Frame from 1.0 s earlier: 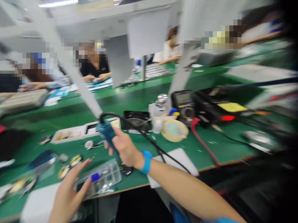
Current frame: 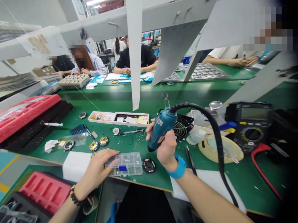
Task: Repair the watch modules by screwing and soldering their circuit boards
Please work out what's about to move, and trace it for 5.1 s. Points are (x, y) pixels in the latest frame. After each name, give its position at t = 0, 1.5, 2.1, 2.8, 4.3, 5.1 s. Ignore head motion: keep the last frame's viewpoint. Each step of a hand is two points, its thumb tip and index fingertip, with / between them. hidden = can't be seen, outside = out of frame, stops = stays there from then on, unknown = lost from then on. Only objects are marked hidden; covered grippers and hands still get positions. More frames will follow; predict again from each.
teal electric screwdriver: (161, 129) (152, 118) (160, 115) (173, 113) (136, 132) (192, 116)
clear compartment screw box with blue latch: (125, 164) (123, 161) (122, 161) (124, 154) (121, 155) (124, 154)
left hand: (117, 160)/(119, 153) (110, 154)/(113, 151) (108, 158)/(107, 149) (109, 150)/(103, 145) (118, 152)/(119, 151) (114, 155)/(117, 149)
right hand: (168, 128)/(151, 126) (141, 112)/(143, 116) (149, 109)/(150, 115) (161, 106)/(160, 112) (124, 127)/(127, 129) (176, 106)/(176, 112)

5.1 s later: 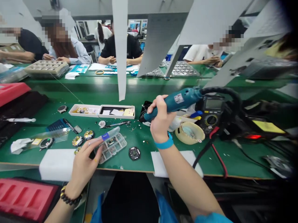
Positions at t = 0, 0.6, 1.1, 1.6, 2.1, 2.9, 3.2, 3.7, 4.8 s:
teal electric screwdriver: (171, 104) (150, 107) (144, 112) (124, 117) (126, 114) (142, 109) (150, 110) (126, 122) (144, 113)
clear compartment screw box with blue latch: (111, 146) (105, 149) (89, 144) (74, 154) (78, 152) (80, 150) (98, 151) (110, 150) (109, 151)
left hand: (100, 147)/(103, 141) (92, 152)/(94, 146) (76, 148)/(76, 144) (59, 156)/(60, 151) (64, 156)/(66, 151) (66, 155)/(68, 150) (87, 154)/(89, 149) (102, 154)/(103, 148) (96, 155)/(100, 147)
right hand: (158, 95)/(159, 101) (137, 102)/(139, 107) (131, 106)/(131, 110) (108, 116)/(111, 118) (115, 111)/(118, 112) (139, 97)/(137, 105) (148, 96)/(143, 106) (119, 115)/(119, 123) (138, 103)/(135, 114)

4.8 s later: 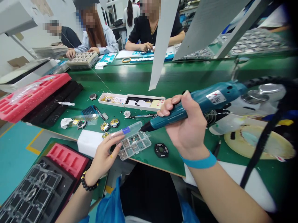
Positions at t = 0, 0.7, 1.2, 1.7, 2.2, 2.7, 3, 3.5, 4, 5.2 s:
teal electric screwdriver: (193, 105) (215, 101) (245, 97) (255, 96) (249, 97) (235, 98) (236, 96) (212, 97) (195, 100) (194, 98)
clear compartment screw box with blue latch: (133, 142) (133, 143) (115, 126) (141, 100) (148, 97) (149, 97) (148, 98) (147, 99) (148, 100) (145, 100)
round watch module with yellow circuit board: (107, 136) (107, 136) (107, 136) (107, 136) (107, 136) (107, 136) (107, 136) (107, 136) (107, 136) (96, 130)
left hand: (121, 144)/(125, 137) (128, 157)/(125, 136) (111, 140)/(107, 122) (133, 114)/(134, 95) (134, 105)/(142, 95) (137, 101)/(143, 95) (139, 101)/(143, 97) (138, 102)/(139, 93) (138, 101)/(141, 97) (99, 133)/(92, 121)
right hand: (186, 90)/(175, 105) (203, 86)/(197, 99) (232, 78)/(219, 93) (238, 77)/(229, 89) (235, 77)/(226, 93) (222, 80)/(215, 94) (225, 78)/(216, 93) (190, 89)/(190, 97) (175, 94)/(176, 100) (171, 96)/(173, 101)

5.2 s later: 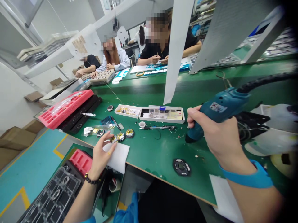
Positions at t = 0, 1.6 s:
round watch module with yellow circuit board: (113, 139) (150, 150)
left hand: (115, 143)/(110, 131) (154, 158)/(153, 144)

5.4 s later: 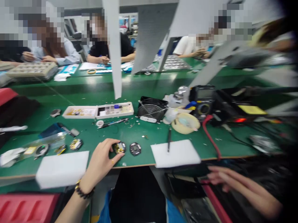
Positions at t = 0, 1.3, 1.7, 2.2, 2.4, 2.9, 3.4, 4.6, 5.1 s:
soldering iron with dark blue handle: hidden (228, 131) (149, 130) (147, 133) stops
left hand: (122, 151)/(119, 143) (119, 148)/(119, 139) (118, 148)/(117, 139) (119, 148)/(120, 138) stops
right hand: (230, 159)/(227, 157) (197, 125)/(200, 128) (136, 132)/(138, 130) (138, 136)/(139, 135) (138, 137)/(140, 136) (138, 138)/(140, 136) (137, 138)/(139, 137) (138, 139)/(139, 138) (139, 136)/(141, 136)

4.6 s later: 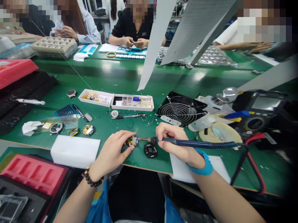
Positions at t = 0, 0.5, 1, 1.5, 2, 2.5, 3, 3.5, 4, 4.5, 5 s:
soldering iron with dark blue handle: (172, 141) (176, 140) (180, 139) (185, 137) (189, 133) (185, 132) (181, 132) (175, 132) (153, 138) (150, 139) (146, 143)
left hand: (133, 146)/(136, 135) (132, 146)/(134, 135) (139, 146)/(131, 126) (133, 148)/(132, 128) (129, 151)/(131, 140) (132, 149)/(131, 130) (133, 148)/(133, 130) (131, 146)/(131, 132) (138, 141)/(134, 134) (137, 142)/(137, 139) (137, 142)/(138, 140)
right hand: (161, 143)/(163, 143) (163, 141)/(166, 141) (165, 138)/(168, 138) (169, 136)/(172, 137) (172, 130)/(176, 130) (168, 125)/(170, 124) (164, 125)/(166, 123) (161, 128)/(151, 121) (144, 138)/(140, 135) (142, 137)/(137, 135) (142, 138)/(136, 137)

